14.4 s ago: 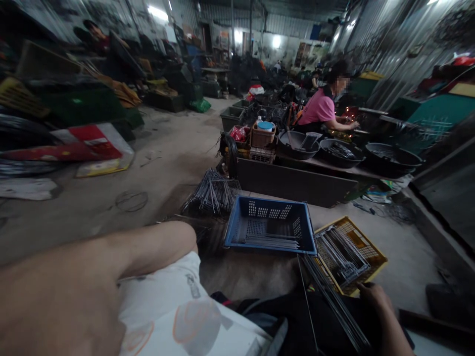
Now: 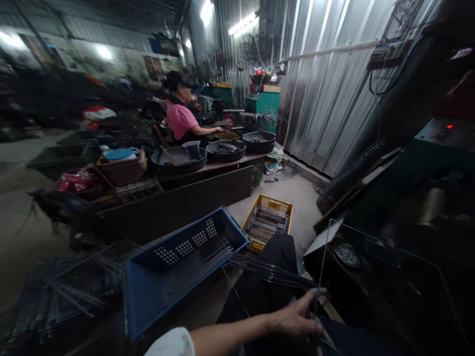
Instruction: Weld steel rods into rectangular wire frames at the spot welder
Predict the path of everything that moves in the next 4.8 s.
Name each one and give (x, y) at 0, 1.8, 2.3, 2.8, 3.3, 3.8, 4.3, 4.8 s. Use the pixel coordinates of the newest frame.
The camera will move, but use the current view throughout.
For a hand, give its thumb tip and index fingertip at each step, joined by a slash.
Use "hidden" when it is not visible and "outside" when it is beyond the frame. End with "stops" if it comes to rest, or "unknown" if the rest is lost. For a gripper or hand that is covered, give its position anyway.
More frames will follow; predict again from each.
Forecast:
rectangular wire frame: (380, 295) (372, 288) (369, 289) (366, 286) (359, 272) (357, 276) (371, 283) (376, 275)
straight steel rod: hidden hidden hidden (361, 291) (366, 289) (363, 282) (376, 292) (384, 286)
left hand: (326, 339)/(326, 296) (306, 293)/(309, 266) (304, 288)/(307, 264) (304, 287)/(306, 261) (310, 275)/(306, 255) (310, 275)/(304, 257) (319, 276)/(312, 257) (330, 268)/(321, 251)

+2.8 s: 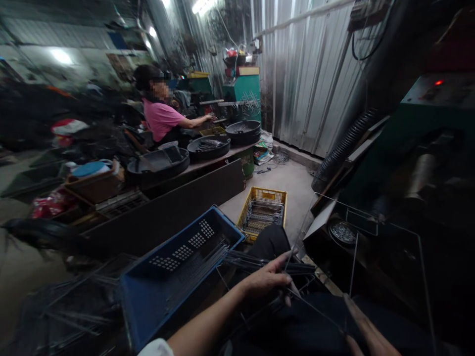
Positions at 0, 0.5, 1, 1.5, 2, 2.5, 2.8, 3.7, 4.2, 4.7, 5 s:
rectangular wire frame: (356, 267) (349, 254) (348, 258) (361, 262) (366, 254) (365, 249) (367, 248) (378, 192) (378, 190) (379, 190) (360, 217)
straight steel rod: (353, 272) (357, 269) (353, 264) (367, 271) (375, 263) (376, 257) (378, 257) (384, 196) (384, 192) (384, 194) (365, 224)
left hand: (291, 280)/(295, 251) (298, 267)/(296, 244) (298, 267)/(294, 246) (308, 265)/(303, 244) (318, 256)/(311, 237) (320, 253)/(313, 235) (320, 253)/(313, 235) (336, 202)/(334, 187) (338, 198)/(336, 184) (338, 198)/(336, 185) (317, 225)/(312, 209)
right hand: (350, 329)/(345, 296) (353, 327)/(347, 283) (351, 325)/(347, 283) (362, 332)/(358, 288) (369, 321)/(366, 279) (370, 313)/(368, 273) (374, 312)/(370, 273) (389, 228)/(392, 221) (389, 222)/(393, 217) (441, 230)/(438, 234) (422, 275)/(419, 278)

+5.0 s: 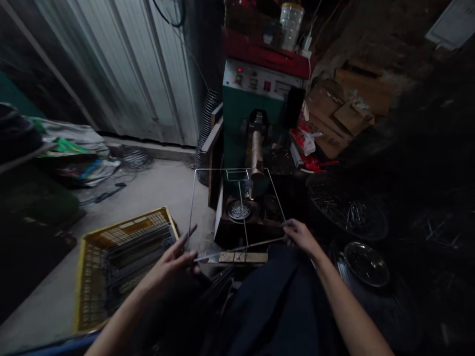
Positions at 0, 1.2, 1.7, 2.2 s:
rectangular wire frame: (237, 209) hidden hidden (250, 242)
right hand: (283, 227)/(283, 227) (355, 254)/(356, 252) (359, 259)/(360, 260) (311, 230)/(308, 223)

